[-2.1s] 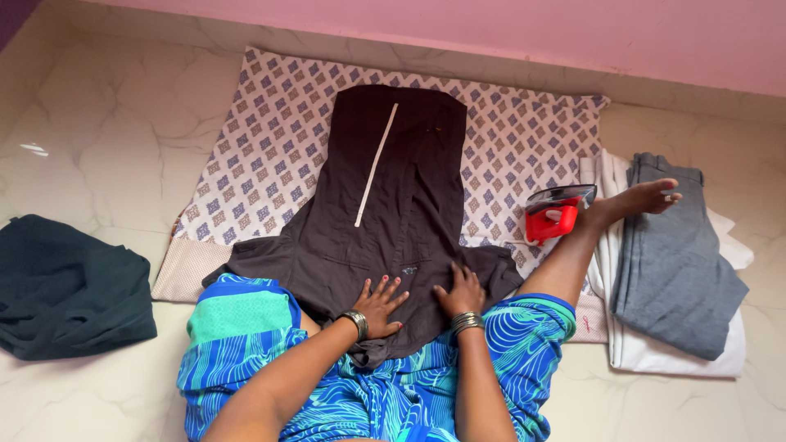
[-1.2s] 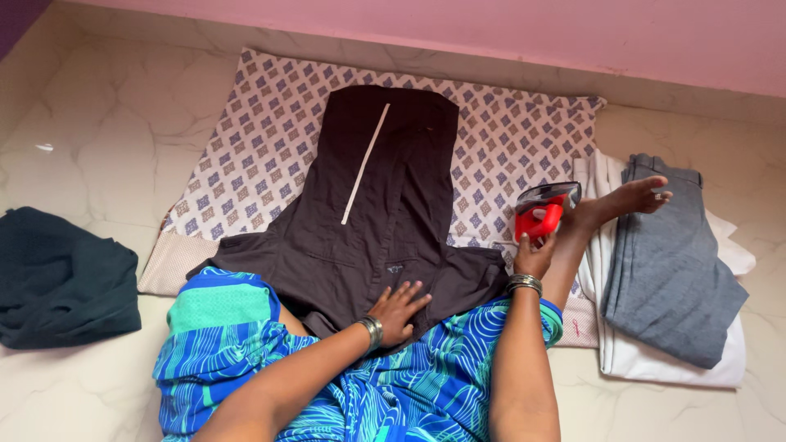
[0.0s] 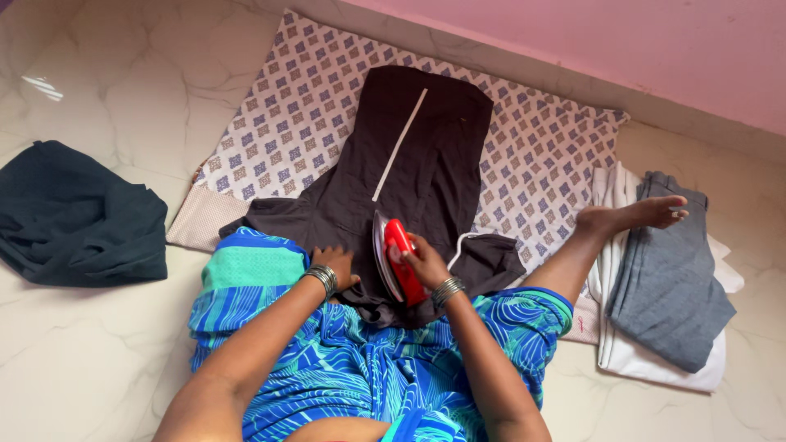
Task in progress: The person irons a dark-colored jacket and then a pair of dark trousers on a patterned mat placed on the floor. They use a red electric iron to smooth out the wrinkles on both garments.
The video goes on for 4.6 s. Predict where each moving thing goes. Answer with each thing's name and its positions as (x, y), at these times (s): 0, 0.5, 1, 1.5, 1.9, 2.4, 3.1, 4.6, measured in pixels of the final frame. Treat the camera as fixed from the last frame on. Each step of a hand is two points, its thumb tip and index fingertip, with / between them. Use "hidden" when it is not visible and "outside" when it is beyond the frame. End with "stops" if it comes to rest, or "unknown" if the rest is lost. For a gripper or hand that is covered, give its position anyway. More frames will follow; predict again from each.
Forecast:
red electric iron: (397, 259) (380, 246) (367, 188) (360, 161) (363, 140) (374, 114) (427, 118) (434, 218)
left hand: (357, 281)/(349, 256) (353, 287)/(353, 243) (359, 278)/(363, 242) (362, 270)/(368, 232) (362, 271)/(378, 231) (361, 260)/(379, 227) (368, 272)/(383, 226) (373, 273)/(385, 226)
right hand: (403, 251)/(406, 233) (395, 265)/(387, 233) (385, 193)/(371, 169) (379, 166)/(367, 139) (379, 147)/(370, 122) (388, 121)/(380, 96) (437, 126)/(437, 99) (454, 227)/(444, 197)

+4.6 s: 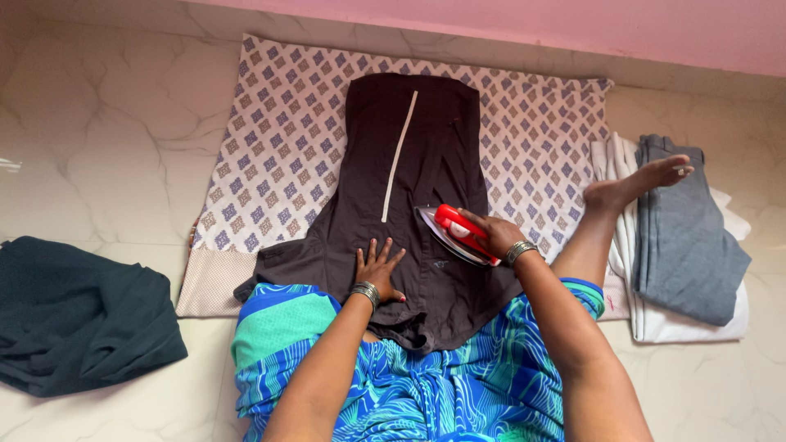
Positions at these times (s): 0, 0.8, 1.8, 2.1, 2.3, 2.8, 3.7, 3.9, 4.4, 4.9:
red electric iron: (458, 235) (474, 289) (432, 268) (431, 237) (436, 216) (456, 182) (467, 265) (457, 278) (590, 203) (603, 201)
left hand: (403, 301)/(404, 249) (408, 292)/(405, 263) (443, 394)/(457, 372) (447, 389)/(458, 372) (451, 380)/(465, 361) (446, 330)/(447, 316) (438, 323)/(440, 312) (435, 322)/(438, 311) (428, 320)/(431, 310) (425, 323)/(428, 314)
right hand: (477, 238)/(462, 209) (503, 298)/(486, 270) (440, 284)/(446, 253) (436, 245)/(445, 216) (439, 222)/(452, 195) (457, 181)/(476, 163) (469, 275)/(492, 250) (462, 290)/(472, 273) (570, 236)/(591, 227) (577, 218)/(596, 211)

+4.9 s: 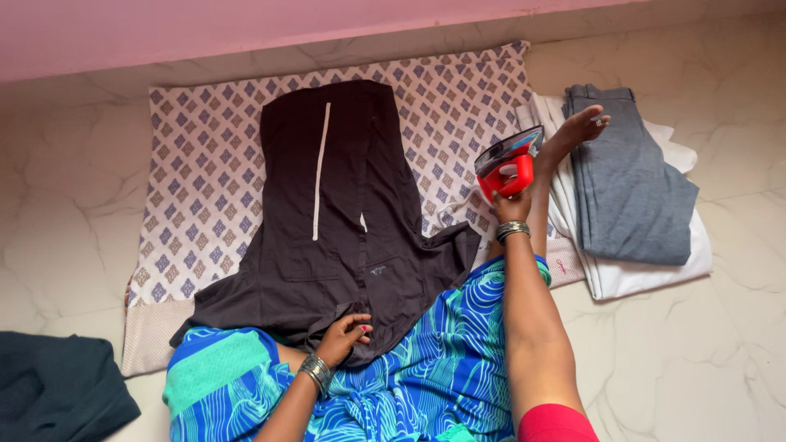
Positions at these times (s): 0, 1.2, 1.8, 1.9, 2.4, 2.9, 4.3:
dark brown jacket with white stripe: (334, 231) (329, 233) (314, 230) (315, 230) (334, 225) (342, 219) (334, 156)
left hand: (363, 327)/(368, 318) (364, 376)/(365, 351) (358, 393)/(357, 381) (331, 363)/(331, 352) (225, 314)/(208, 320) (372, 326)/(370, 292) (266, 279)/(264, 273)
right hand: (491, 189)/(506, 178) (453, 248)/(464, 232) (309, 329)/(297, 315) (333, 322)/(321, 307) (374, 331)/(371, 315) (376, 327)/(382, 313) (346, 215)/(330, 192)

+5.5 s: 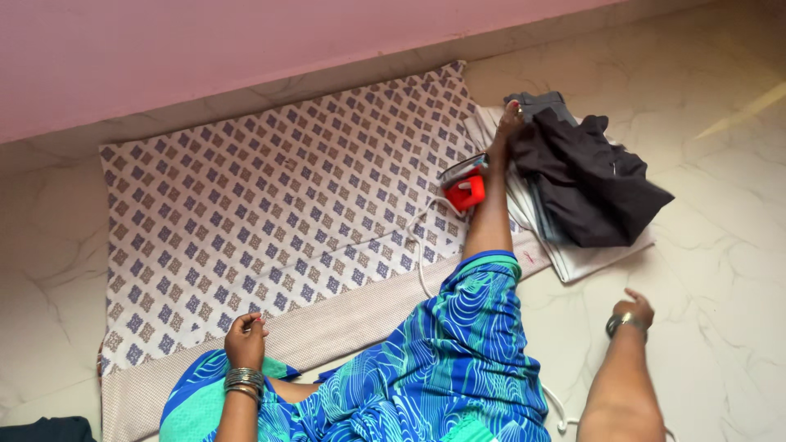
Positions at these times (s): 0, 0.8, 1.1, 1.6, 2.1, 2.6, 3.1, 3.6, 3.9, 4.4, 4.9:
dark navy trousers: (47, 431) (47, 431) outside outside (284, 334) (324, 302) (322, 291) (363, 321) (361, 315) (361, 303) (353, 306)
left hand: (259, 319)/(260, 315) outside outside outside outside/(330, 434) (321, 289)/(314, 275) (343, 287)/(321, 266) (421, 420)/(438, 397) (391, 342)/(374, 309) (342, 304)/(331, 283) (271, 311)/(262, 307)
right hand: (627, 285)/(625, 288) (416, 335)/(401, 334) (407, 347)/(394, 348) (407, 347)/(395, 345) (422, 309)/(414, 303) (410, 313)/(405, 307) (411, 310)/(406, 307) (438, 286)/(420, 286) (440, 284)/(420, 282) (439, 288)/(416, 281) (468, 282)/(432, 274)

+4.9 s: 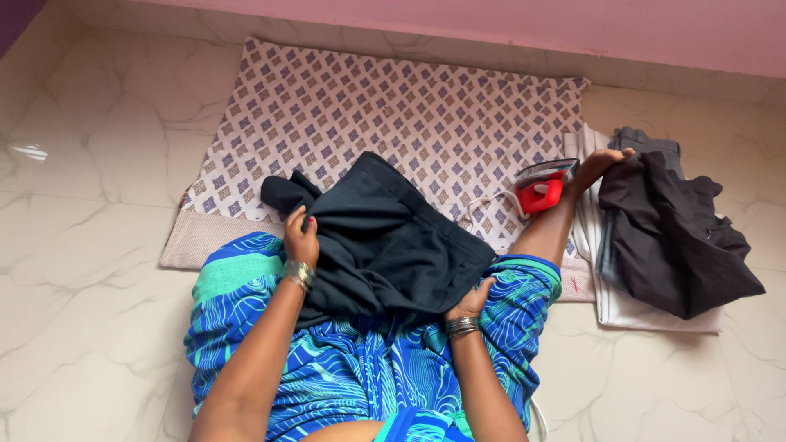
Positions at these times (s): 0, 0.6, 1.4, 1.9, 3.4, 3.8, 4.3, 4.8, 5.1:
red electric iron: (542, 188) (542, 188) (542, 188) (542, 188) (542, 188) (542, 188) (544, 186) (519, 180) (474, 193)
dark navy trousers: (381, 246) (373, 249) (190, 159) (247, 134) (255, 182) (261, 184) stops
left hand: (315, 217)/(309, 211) (373, 279)/(354, 263) (20, 112)/(39, 97) outside (364, 219)/(364, 200) (365, 214)/(362, 200) (356, 201)/(354, 196) (368, 220)/(358, 199) (368, 219)/(360, 195)
right hand: (492, 276)/(461, 256) (450, 264)/(471, 265) (284, 229)/(273, 221) (324, 221)/(319, 219) (371, 227)/(361, 215) (376, 231)/(364, 220) (531, 204)/(564, 199) (512, 195)/(521, 182) (494, 207)/(495, 195)

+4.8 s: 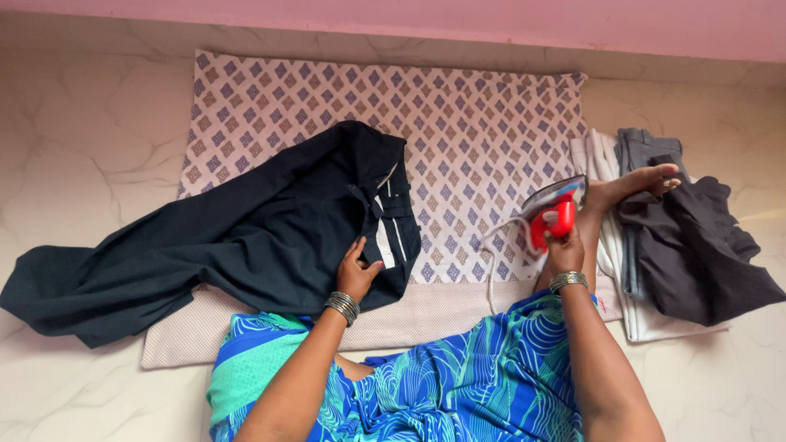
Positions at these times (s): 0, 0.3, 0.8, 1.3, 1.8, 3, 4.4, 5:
red electric iron: (554, 215) (540, 264) (445, 268) (401, 219) (405, 217) (405, 217) (396, 165) (407, 208)
left hand: (380, 265)/(363, 238) (381, 264)/(367, 234) (378, 265)/(369, 232) (378, 267)/(370, 235) (379, 269)/(370, 238) (371, 267)/(364, 235) (398, 265)/(403, 256) (384, 278)/(380, 243)
right hand: (543, 229)/(553, 216) (564, 283)/(560, 262) (466, 234)/(453, 241) (413, 188)/(406, 190) (606, 223)/(648, 217) (535, 221)/(536, 203) (399, 180)/(405, 153) (411, 225)/(418, 195)

